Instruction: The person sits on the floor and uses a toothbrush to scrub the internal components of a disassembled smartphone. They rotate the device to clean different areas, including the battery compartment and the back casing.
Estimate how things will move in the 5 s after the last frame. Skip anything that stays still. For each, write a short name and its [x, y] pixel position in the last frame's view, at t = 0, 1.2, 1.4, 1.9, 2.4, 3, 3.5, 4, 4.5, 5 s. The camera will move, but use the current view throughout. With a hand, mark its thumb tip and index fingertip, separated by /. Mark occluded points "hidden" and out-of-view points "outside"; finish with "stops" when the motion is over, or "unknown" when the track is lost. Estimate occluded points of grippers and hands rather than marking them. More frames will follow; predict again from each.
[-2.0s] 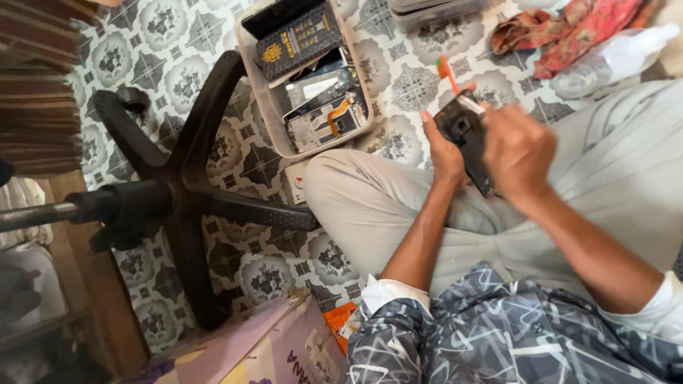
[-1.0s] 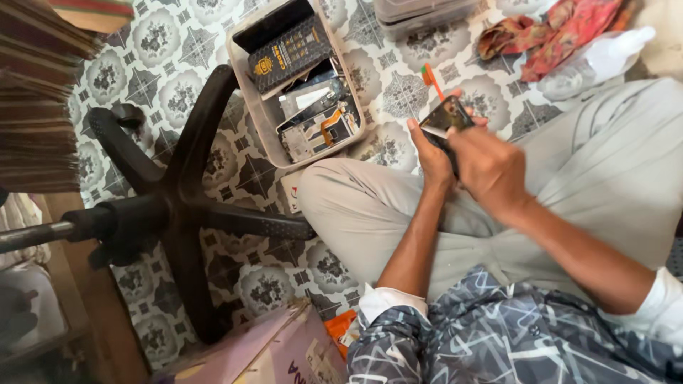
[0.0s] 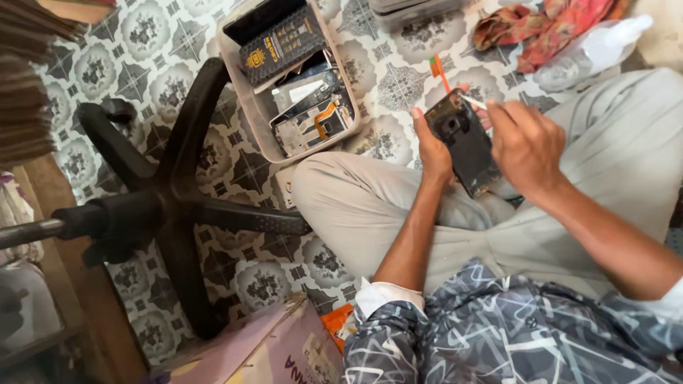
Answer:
black disassembled smartphone: [464, 143] [443, 132] [455, 139] [440, 137] [445, 131] stops
orange toothbrush with green bristles: [442, 75] [410, 68] [427, 73] [407, 74] [415, 66] [409, 67] [401, 69] [414, 64] stops
thin metal tool: [478, 105] [496, 153] [478, 120] [486, 151] [503, 158] [496, 163] [493, 185] [502, 167] [513, 161] [494, 168]
left hand: [410, 109]/[458, 95] [382, 108]/[435, 80] [395, 108]/[451, 88] [386, 110]/[437, 82] [380, 107]/[433, 81] [382, 111]/[436, 82] [376, 110]/[433, 76] [385, 108]/[441, 80] stops
right hand: [498, 123]/[489, 113] [515, 166]/[504, 153] [500, 141]/[492, 134] [507, 161]/[497, 146] [521, 175]/[511, 164] [513, 181]/[507, 178] [512, 202]/[505, 198] [524, 172]/[519, 169] [526, 174]/[524, 174] [507, 183]/[506, 184]

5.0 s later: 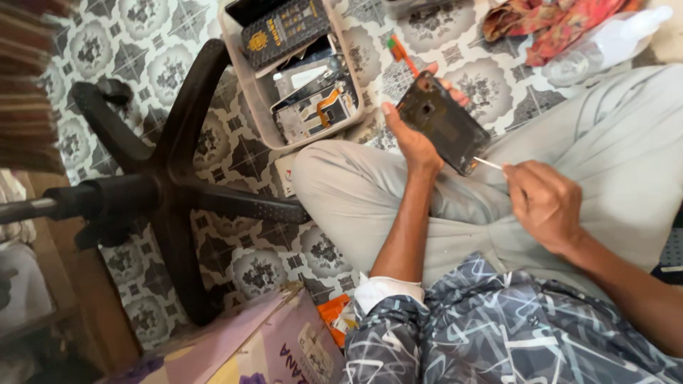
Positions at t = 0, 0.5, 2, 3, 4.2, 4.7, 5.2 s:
black disassembled smartphone: [443, 124] [450, 121] [438, 129] [444, 122] [435, 125] [445, 129] [468, 135]
orange toothbrush with green bristles: [407, 58] [414, 53] [401, 64] [403, 56] [398, 62] [411, 65] [451, 68]
thin metal tool: [492, 164] [495, 168] [493, 167] [508, 165] [465, 175] [472, 177] [463, 151]
left hand: [379, 104]/[436, 72] [381, 103]/[438, 72] [381, 107]/[435, 71] [376, 107]/[429, 73] [366, 106]/[425, 72] [372, 107]/[437, 75] [399, 104]/[469, 81]
right hand: [505, 179]/[504, 180] [512, 171]/[512, 174] [510, 183]/[504, 180] [522, 183]/[513, 178] [489, 185]/[479, 176] [496, 185]/[481, 167] [492, 174]/[478, 153]

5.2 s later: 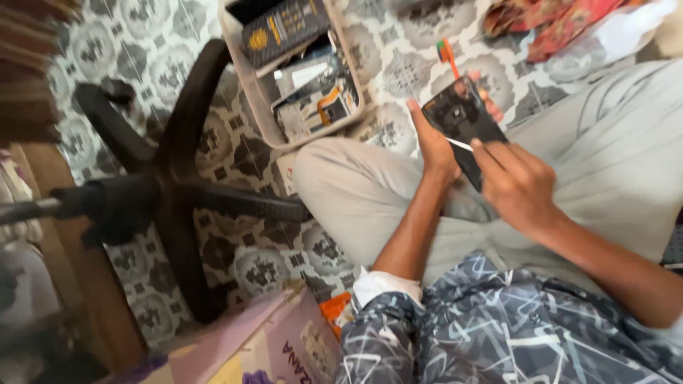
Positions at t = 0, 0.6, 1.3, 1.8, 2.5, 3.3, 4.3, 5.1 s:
thin metal tool: [462, 145] [461, 143] [449, 125] [449, 121] [452, 117] [446, 115] [472, 99] [480, 93]
left hand: [399, 98]/[469, 75] [404, 98]/[469, 74] [411, 103]/[475, 87] [412, 100]/[474, 77] [410, 103]/[473, 82] [417, 105]/[474, 84] [422, 104]/[474, 86] [427, 101]/[477, 87]
right hand: [491, 169]/[477, 147] [486, 158]/[475, 141] [471, 136]/[463, 126] [467, 131]/[461, 124] [469, 128]/[464, 124] [476, 117]/[472, 118] [481, 118]/[476, 122] [497, 100]/[495, 104]

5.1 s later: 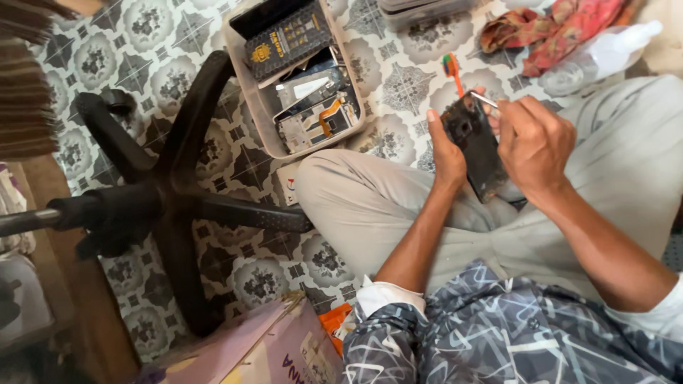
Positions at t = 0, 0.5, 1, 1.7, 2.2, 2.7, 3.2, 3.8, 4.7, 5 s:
black disassembled smartphone: [476, 146] [473, 144] [456, 133] [463, 135] [452, 130] [450, 131] [450, 129] [452, 129] stops
orange toothbrush with green bristles: [456, 76] [452, 76] [435, 64] [435, 66] [423, 62] [418, 67] [413, 63] [418, 62] [420, 58] [419, 56]
thin metal tool: [488, 102] [496, 121] [498, 146] [495, 134] [500, 170] [489, 181] [516, 171] [489, 184] [494, 186] [507, 185]
left hand: [434, 110]/[484, 97] [425, 109]/[470, 99] [405, 102]/[461, 81] [402, 104]/[460, 82] [394, 104]/[449, 79] [390, 105]/[444, 78] [384, 107]/[440, 76] stops
right hand: [505, 110]/[503, 114] [515, 132]/[508, 121] [513, 155]/[510, 147] [512, 146]/[508, 141] [522, 181]/[518, 174] [523, 184]/[518, 185] [533, 183]/[529, 178] [515, 190]/[509, 182] [511, 196]/[506, 189] [528, 196]/[521, 190]

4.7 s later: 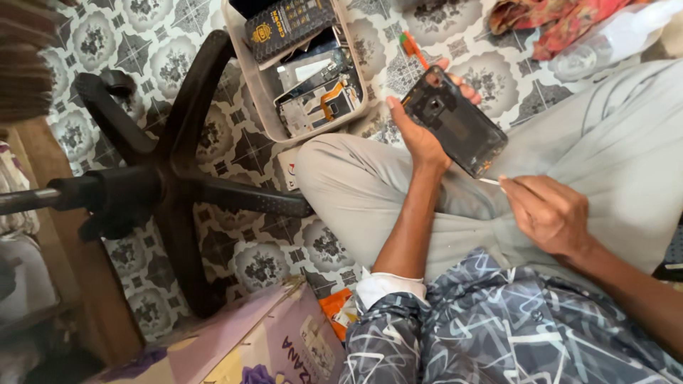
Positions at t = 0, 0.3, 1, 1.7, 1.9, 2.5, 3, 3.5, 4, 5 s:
black disassembled smartphone: [455, 122] [452, 120] [452, 127] [453, 128] [462, 126] [465, 127] [463, 127] [462, 130] [459, 130] [474, 139]
orange toothbrush with green bristles: [416, 51] [415, 49] [422, 59] [422, 62] [436, 57] [445, 59] [437, 56] [448, 66] [444, 66] [452, 67]
thin metal tool: [492, 181] [505, 180] [474, 180] [465, 169] [472, 168] [466, 150] [469, 161] [458, 139] [452, 140] [482, 96]
left hand: [384, 101]/[443, 72] [381, 101]/[441, 70] [384, 97]/[447, 69] [390, 100]/[449, 71] [392, 99]/[450, 74] [400, 102]/[467, 79] [404, 98]/[466, 81] [408, 104]/[468, 84] [401, 103]/[468, 77] [421, 109]/[467, 91]
right hand: [509, 191]/[504, 184] [526, 191]/[519, 185] [500, 189]/[488, 176] [492, 181]/[482, 166] [496, 185]/[485, 170] [488, 166]/[480, 157] [489, 167]/[478, 153] [481, 155]/[475, 143] [467, 141]/[467, 138] [490, 106]/[490, 119]

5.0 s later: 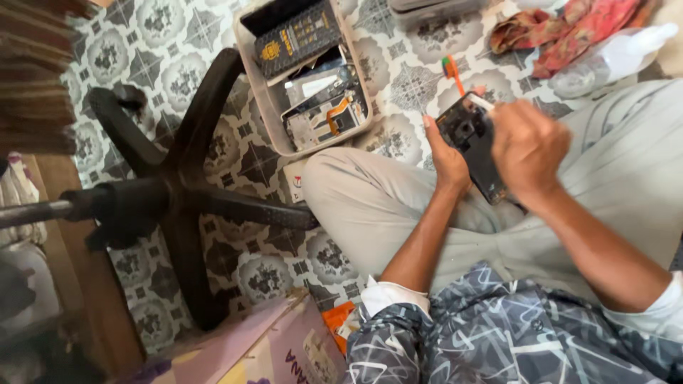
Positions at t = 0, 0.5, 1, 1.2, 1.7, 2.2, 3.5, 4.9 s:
black disassembled smartphone: [477, 147] [469, 145] [476, 144] [473, 144] [465, 144] [458, 128] [465, 132] [460, 135]
orange toothbrush with green bristles: [456, 76] [449, 78] [449, 73] [448, 76] [435, 76] [426, 60] [438, 62] [437, 63]
thin metal tool: [485, 105] [468, 109] [482, 98] [487, 110] [484, 123] [489, 125] [454, 152] [464, 135]
left hand: [425, 117]/[470, 100] [423, 116]/[473, 100] [426, 115]/[472, 97] [423, 117]/[464, 101] [419, 117]/[462, 96] [403, 107]/[455, 87] [399, 115]/[463, 87] [399, 118]/[461, 93]
right hand: [493, 114]/[493, 127] [480, 121]/[479, 131] [497, 113]/[503, 123] [501, 117]/[504, 125] [505, 128]/[500, 126] [505, 138]/[506, 139] [469, 158]/[470, 160] [485, 147]/[480, 141]

